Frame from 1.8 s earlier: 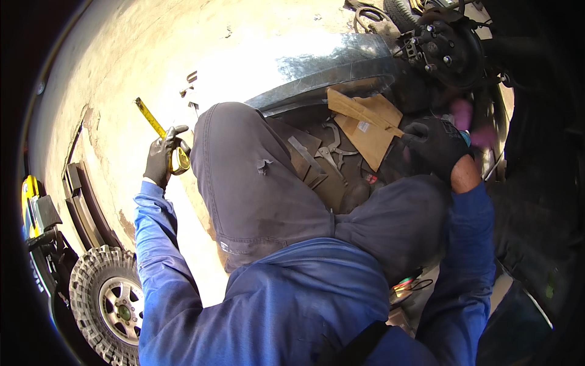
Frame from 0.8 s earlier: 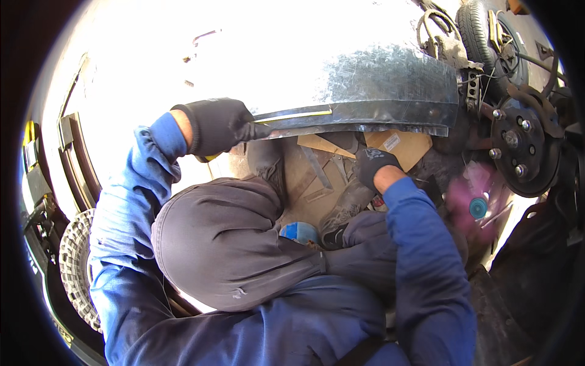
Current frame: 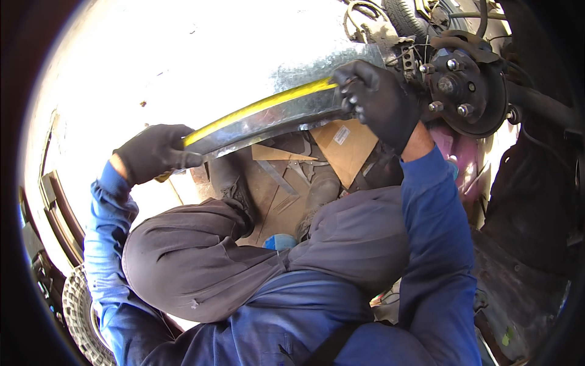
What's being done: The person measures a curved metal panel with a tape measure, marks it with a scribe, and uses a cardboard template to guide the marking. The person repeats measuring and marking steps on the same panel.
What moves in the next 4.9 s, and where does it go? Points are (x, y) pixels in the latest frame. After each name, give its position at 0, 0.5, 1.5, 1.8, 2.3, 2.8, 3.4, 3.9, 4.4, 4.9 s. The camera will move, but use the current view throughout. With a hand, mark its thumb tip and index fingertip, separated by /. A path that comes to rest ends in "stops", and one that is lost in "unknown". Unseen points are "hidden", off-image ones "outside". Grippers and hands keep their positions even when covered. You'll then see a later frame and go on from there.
yellow tape measure: (166, 172) (132, 181) (143, 171) (144, 171) (141, 164) (144, 179) (141, 171) stops
green-handled metal scribe: hidden hidden hidden hidden hidden hidden (407, 148) (366, 179) (327, 109) (305, 100)
left hand: (201, 162)/(194, 146) (144, 161)/(141, 171) (158, 158)/(153, 162) (157, 160)/(153, 165) (158, 148)/(152, 157) (160, 157)/(155, 169) (157, 149)/(147, 161) (157, 150)/(152, 161) stops
right hand: (344, 84)/(333, 83) (396, 65)/(406, 70) (391, 72)/(391, 79) (392, 73)/(389, 81) (394, 77)/(392, 80) (389, 78)/(387, 78) (388, 102)/(390, 80) (351, 191)/(349, 162) (335, 94)/(319, 98) (311, 119)/(301, 97)

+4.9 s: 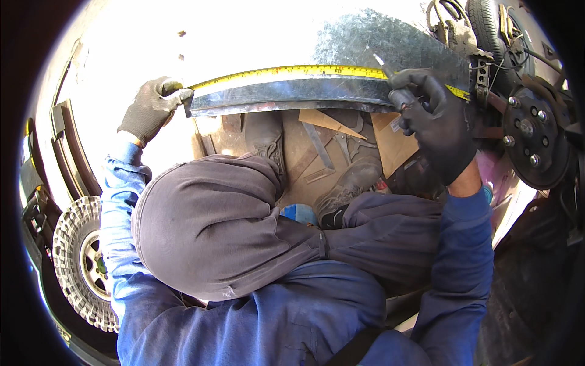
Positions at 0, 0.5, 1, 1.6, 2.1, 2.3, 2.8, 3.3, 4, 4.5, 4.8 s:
yellow tape measure: (170, 108) (171, 108) (170, 110) (171, 112) (173, 102) (176, 100) (174, 101) (174, 99) (178, 95) (206, 83) (214, 90)
green-handled metal scribe: (395, 81) (375, 90) (372, 86) (372, 82) (365, 76) (359, 66) (366, 79) (362, 76) (381, 104) (390, 120) (370, 115)
left hand: (189, 90)/(178, 99) (190, 89)/(181, 97) (189, 89)/(182, 96) (190, 87)/(186, 94) (191, 69)/(186, 82) (191, 69)/(188, 79) (190, 69)/(189, 79) (189, 68)/(187, 78) (190, 67)/(186, 75) (211, 60)/(192, 60) (258, 77)/(242, 69)
right hand: (397, 104)/(390, 76) (363, 98)/(359, 80) (362, 94)/(361, 84) (365, 91)/(362, 80) (374, 75)/(368, 60) (367, 75)/(365, 59) (368, 86)/(369, 75) (368, 84)/(367, 70) (357, 77)/(356, 63) (375, 123)/(388, 128) (356, 124)/(366, 124)

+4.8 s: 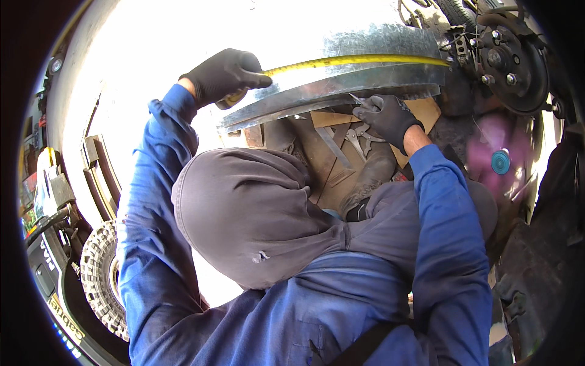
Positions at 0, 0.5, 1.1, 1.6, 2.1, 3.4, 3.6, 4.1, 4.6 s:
yellow tape measure: (232, 96) (213, 127) (248, 147) (266, 158) (265, 155) hidden hidden hidden hidden
green-handled metal scribe: (366, 104) (376, 117) (353, 145) (355, 156) (358, 167) (336, 122) stops
steel try square: (335, 149) (335, 149) (335, 149) (335, 149) (335, 149) (308, 66) (309, 66) (311, 67) (313, 71)
left hand: (264, 84)/(253, 83) (232, 100)/(233, 109) (237, 172)/(239, 171) (242, 172)/(242, 166) (239, 147)/(238, 133) (308, 120)/(318, 76) (310, 117)/(320, 80) (310, 114)/(321, 85) (307, 113)/(320, 86)
right hand: (355, 113)/(366, 115) (373, 130)/(375, 124) (353, 148)/(354, 142) (345, 165)/(348, 166) (357, 173)/(360, 168) (319, 110)/(314, 112) (318, 110)/(315, 112) (320, 109)/(321, 111) (318, 109)/(321, 111)

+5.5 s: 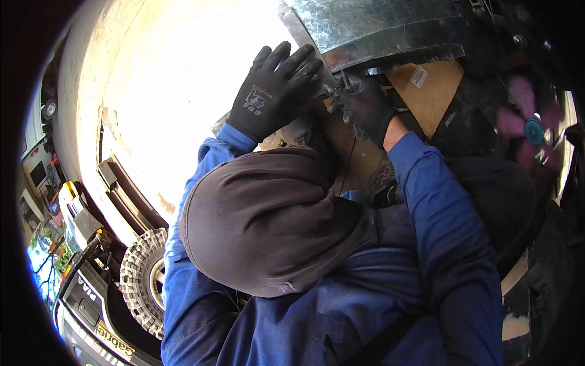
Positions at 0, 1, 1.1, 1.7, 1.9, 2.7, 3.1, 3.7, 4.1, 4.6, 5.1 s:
green-handled metal scribe: (349, 95) (352, 93) (352, 93) (350, 81) (342, 75) (363, 84) (345, 76) (356, 86) (357, 100) hidden hidden
steel try square: (308, 46) (307, 39) (307, 39) (310, 38) (309, 36) (311, 36) (310, 36) (311, 40) (303, 80) (314, 94) (325, 109)
left hand: (313, 94)/(320, 63) (312, 93)/(321, 64) (313, 93)/(322, 64) (310, 89)/(319, 60) (310, 91)/(319, 60) (313, 90)/(320, 61) (312, 90)/(319, 61) (315, 90)/(320, 58) (265, 104)/(244, 70) (266, 184)/(255, 177) (297, 175)/(278, 163)
right hand: (324, 88)/(325, 90) (326, 89)/(328, 85) (327, 89)/(329, 84) (353, 97)/(350, 68) (343, 82)/(340, 62) (365, 91)/(360, 75) (350, 86)/(348, 73) (339, 96)/(341, 91) (345, 108)/(349, 104) (378, 140)/(386, 126) (368, 118)/(371, 103)

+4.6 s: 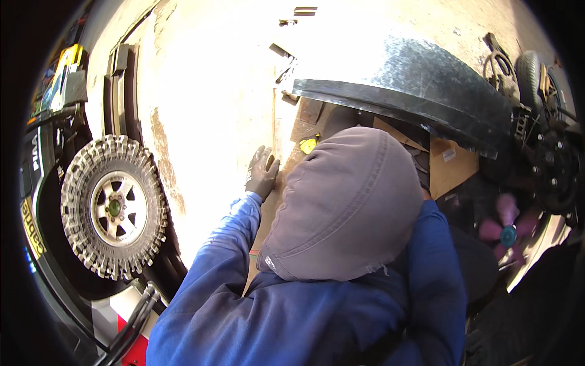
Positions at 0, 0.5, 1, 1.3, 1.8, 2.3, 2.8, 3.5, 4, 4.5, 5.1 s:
yellow tape measure: (309, 145) (309, 145) (325, 136) (342, 128) (398, 103) (340, 80) (272, 115) hidden hidden hidden hidden
narrow triangular cardboard template: (398, 134) (398, 134) (398, 134) (398, 134) (398, 134) (398, 134) (398, 134) (385, 139) (386, 148) (419, 102) (442, 95)
green-handled metal scribe: hidden hidden hidden hidden (410, 112) (434, 117) hidden hidden hidden hidden (460, 132)
steel try square: (381, 121) (380, 137) (378, 152) stops
left hand: (276, 161)/(268, 149) (308, 170)/(296, 149) (298, 155)/(294, 136) (275, 141)/(268, 128) (397, 90)/(393, 99) (347, 91)/(347, 76) (280, 123)/(280, 120) (297, 153)/(294, 148) (294, 152)/(292, 145) (283, 78)/(285, 71) (429, 92)/(425, 90)
right hand: (392, 181)/(401, 175) (410, 161)/(413, 152) (405, 187)/(407, 178) (401, 175)/(395, 166) (395, 114)/(386, 117) (417, 106)/(413, 108) (399, 150)/(395, 151) (401, 148)/(403, 136) (410, 165)/(407, 153) (421, 138)/(421, 130) (442, 114)/(435, 118)

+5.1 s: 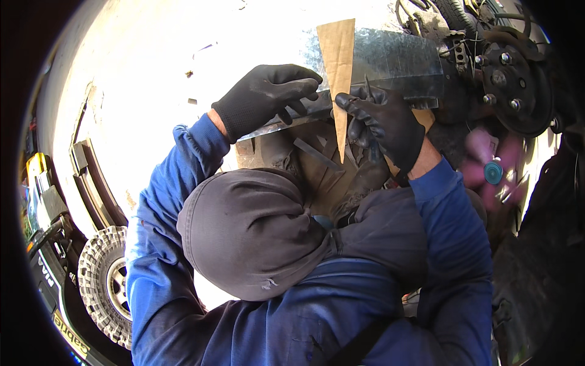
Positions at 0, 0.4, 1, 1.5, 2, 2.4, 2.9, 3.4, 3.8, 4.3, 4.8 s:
narrow triangular cardboard template: (339, 75) (328, 72) (275, 90) (287, 89) (293, 85) (295, 84) (296, 84) (296, 84) (289, 90) (289, 94) (280, 95)
green-handled metal scribe: (371, 105) (361, 109) (374, 99) (361, 84) (351, 75) (350, 75) (349, 75) (343, 73) (340, 72) (350, 68) (350, 70)
left hand: (311, 86)/(316, 83) (315, 89)/(315, 90) (257, 108)/(255, 104) (276, 112)/(276, 102) (290, 104)/(293, 93) (286, 102)/(292, 91) (284, 105)/(294, 92) (286, 104)/(294, 92) (268, 109)/(269, 92) (217, 139)/(198, 133) (227, 121)/(218, 114)
right hand: (339, 99)/(339, 104) (332, 108)/(329, 111) (351, 95)/(346, 91) (341, 85)/(338, 71) (337, 84)/(329, 68) (341, 84)/(332, 68) (336, 84)/(330, 68) (318, 84)/(331, 68) (319, 85)/(337, 63) (326, 87)/(343, 66) (324, 86)/(341, 68)

